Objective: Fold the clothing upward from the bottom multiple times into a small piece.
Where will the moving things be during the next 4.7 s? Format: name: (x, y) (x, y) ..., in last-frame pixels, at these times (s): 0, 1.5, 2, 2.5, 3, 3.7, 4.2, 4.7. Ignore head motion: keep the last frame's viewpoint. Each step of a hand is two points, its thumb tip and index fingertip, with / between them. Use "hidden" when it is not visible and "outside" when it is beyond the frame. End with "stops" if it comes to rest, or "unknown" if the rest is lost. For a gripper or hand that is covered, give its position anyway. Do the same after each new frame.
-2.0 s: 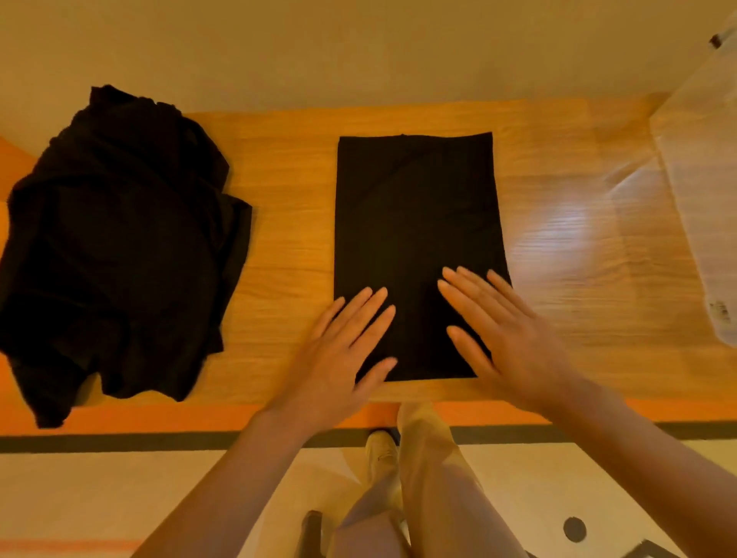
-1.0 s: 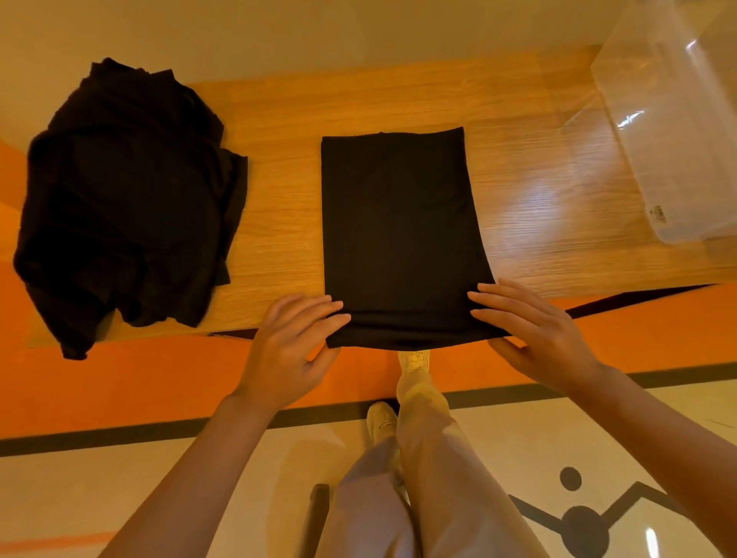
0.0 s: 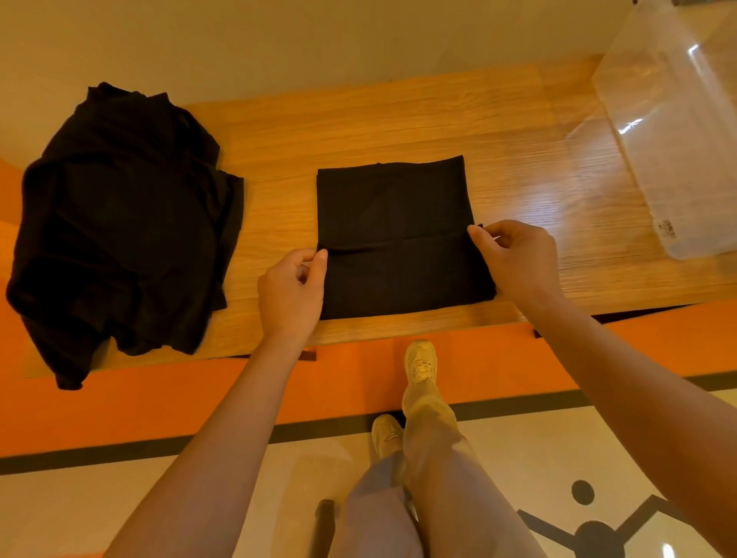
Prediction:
black folded garment: (398, 239) (403, 247) (402, 241) (403, 261) (402, 278) (409, 283) (422, 278) (544, 239)
left hand: (323, 247)/(326, 255) (345, 170)/(337, 155) (338, 158)/(333, 156) (324, 238)/(333, 226) (335, 325)/(342, 310) (397, 290)/(380, 241) (401, 292)/(403, 265) (507, 244)/(508, 224)
right hand: (476, 221)/(476, 226) (439, 175)/(435, 150) (441, 171)/(435, 159) (463, 236)/(457, 216) (484, 310)/(476, 288) (426, 291)/(445, 240) (441, 301)/(432, 263) (528, 277)/(558, 247)

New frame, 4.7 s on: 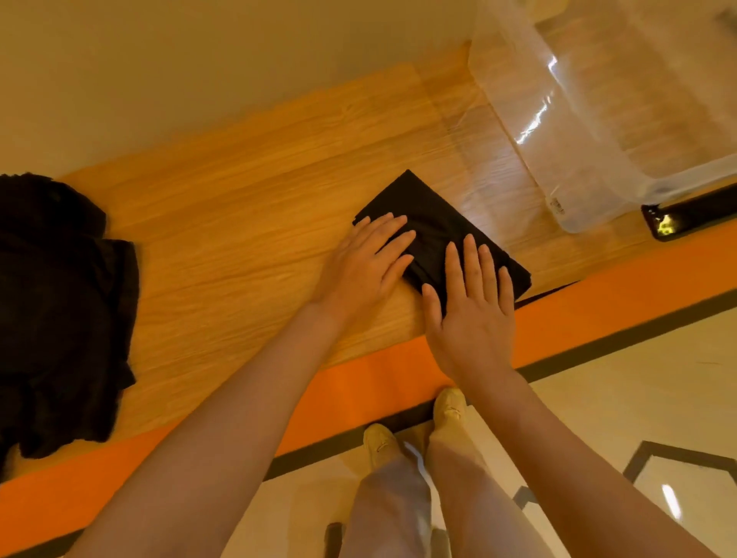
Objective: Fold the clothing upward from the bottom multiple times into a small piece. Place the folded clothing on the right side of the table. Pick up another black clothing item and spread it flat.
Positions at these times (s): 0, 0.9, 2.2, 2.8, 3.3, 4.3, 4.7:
black folded garment: (441, 242) (687, 82) hidden hidden hidden hidden hidden
black sleeveless shirt: (58, 316) (58, 316) (58, 316) (47, 311) (19, 327) (2, 335) outside
left hand: (405, 255)/(407, 232) (480, 215)/(488, 197) (20, 424)/outside outside outside outside outside
right hand: (430, 284)/(457, 246) (499, 262)/(534, 231) (92, 398)/(79, 349) (58, 352)/(62, 337) outside outside outside

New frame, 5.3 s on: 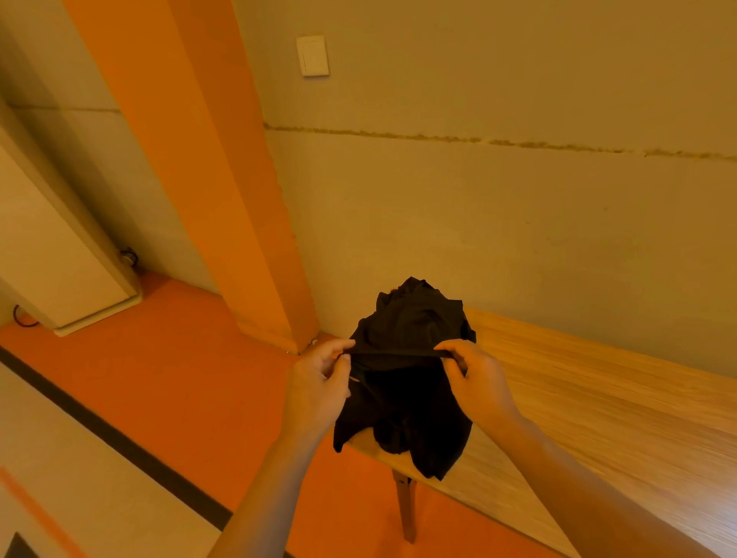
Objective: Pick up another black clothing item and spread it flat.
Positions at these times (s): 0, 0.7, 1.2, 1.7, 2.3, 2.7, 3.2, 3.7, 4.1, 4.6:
black sleeveless shirt: (405, 374) (402, 367) (408, 367) (406, 369) (425, 340) (583, 226) outside outside (729, 221) (703, 359)
left hand: (347, 353)/(362, 344) (254, 327)/(260, 321) (367, 354)/(378, 333) (363, 337)/(365, 333) (454, 244)/(461, 243) (667, 59)/(665, 58) outside (646, 5)/(646, 11) (593, 119)/(605, 130) (525, 316)/(550, 319)
right hand: (445, 356)/(435, 343) (499, 358)/(488, 356) (439, 352)/(429, 331) (447, 333)/(428, 319) (467, 251)/(466, 246) (691, 59)/(693, 61) outside outside outside outside

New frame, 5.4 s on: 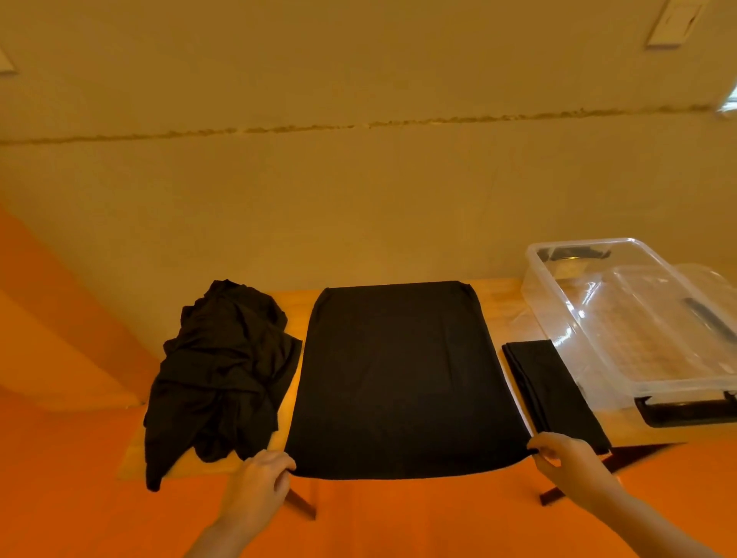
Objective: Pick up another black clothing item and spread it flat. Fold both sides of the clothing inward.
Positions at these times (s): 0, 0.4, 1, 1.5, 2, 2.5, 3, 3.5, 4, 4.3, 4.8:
black sleeveless shirt: (403, 377) (402, 372) (405, 375) (402, 351) (405, 345) (405, 347) (405, 363) (407, 365) (405, 371) (402, 365) (404, 363)
left hand: (292, 464)/(304, 455) (318, 444)/(321, 435) (358, 346)/(348, 324) (338, 309)/(318, 295) (344, 301)/(322, 285) (352, 326)/(343, 312) (338, 391)/(329, 373) (316, 505)/(336, 453) (315, 489)/(323, 466) (300, 464)/(309, 443) (264, 463)/(290, 446)
right hand: (535, 464)/(523, 446) (504, 431)/(494, 420) (444, 344)/(441, 328) (453, 296)/(458, 285) (459, 285)/(465, 272) (446, 322)/(445, 304) (455, 378)/(454, 358) (479, 481)/(470, 428) (528, 486)/(505, 455) (518, 462)/(506, 442) (548, 444)/(541, 433)

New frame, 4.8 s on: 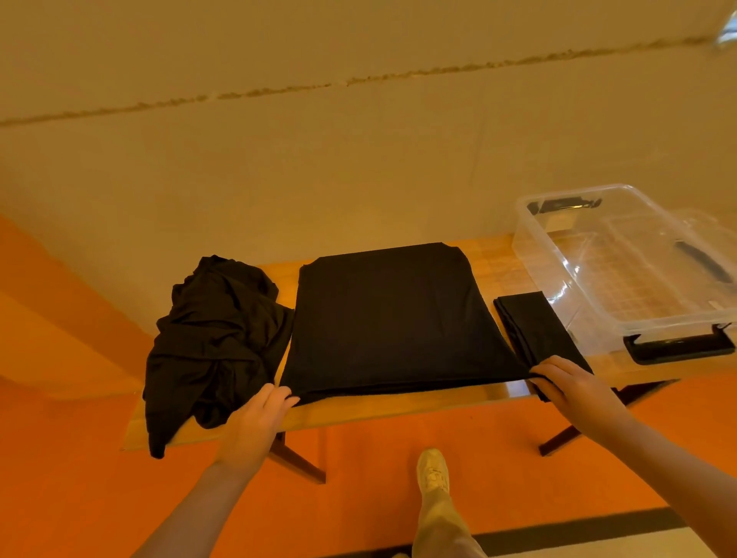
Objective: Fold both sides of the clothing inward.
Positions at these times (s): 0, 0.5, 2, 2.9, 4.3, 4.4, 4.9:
black sleeveless shirt: (394, 320) (398, 338) (396, 291) (400, 285) (391, 341) stops
left hand: (262, 423)/(286, 405) (281, 458)/(294, 444) (292, 258)/(286, 257) (328, 250)/(319, 248) (336, 398)/(318, 373) (340, 381)/(324, 360) (355, 330)/(336, 308)
right hand: (538, 387)/(531, 377) (551, 397)/(536, 386) (488, 234)/(488, 235) (451, 234)/(451, 232) (470, 386)/(478, 371) (459, 372)/(464, 354) (443, 315)/(452, 294)

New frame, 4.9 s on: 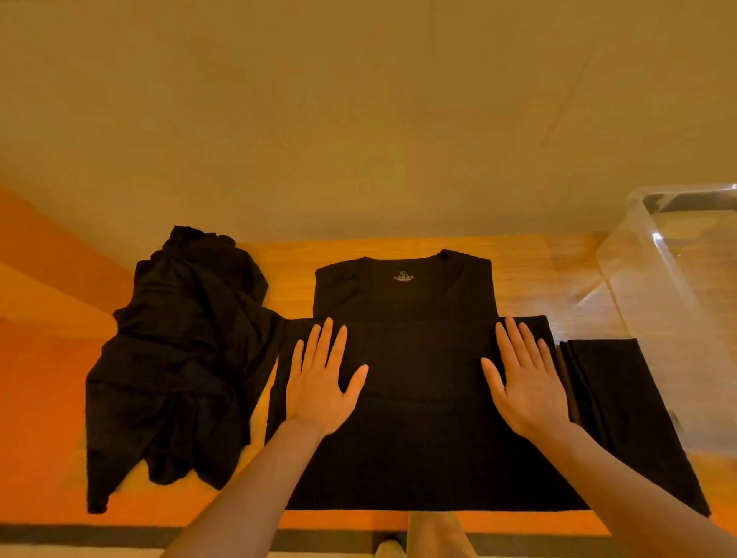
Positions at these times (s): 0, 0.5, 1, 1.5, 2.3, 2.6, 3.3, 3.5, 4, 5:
black sleeveless shirt: (415, 389) (416, 356) (418, 342) (421, 364) (422, 368) (422, 366) (418, 306) (416, 321) (410, 326) (421, 341)
left hand: (362, 365)/(340, 325) (383, 282)/(353, 248) (380, 270)/(359, 246) (321, 308)/(319, 296) (305, 312)/(300, 308) (307, 302)/(298, 293) (300, 216)/(293, 216) (324, 240)/(310, 226) (362, 309)/(352, 282) (374, 271)/(356, 244)
right hand: (487, 360)/(503, 323) (456, 277)/(473, 249) (453, 274)/(462, 248) (524, 315)/(516, 289) (537, 314)/(542, 309) (540, 303)/(542, 301) (530, 202)/(527, 205) (506, 240)/(520, 229) (465, 303)/(469, 278) (473, 267)/(487, 242)

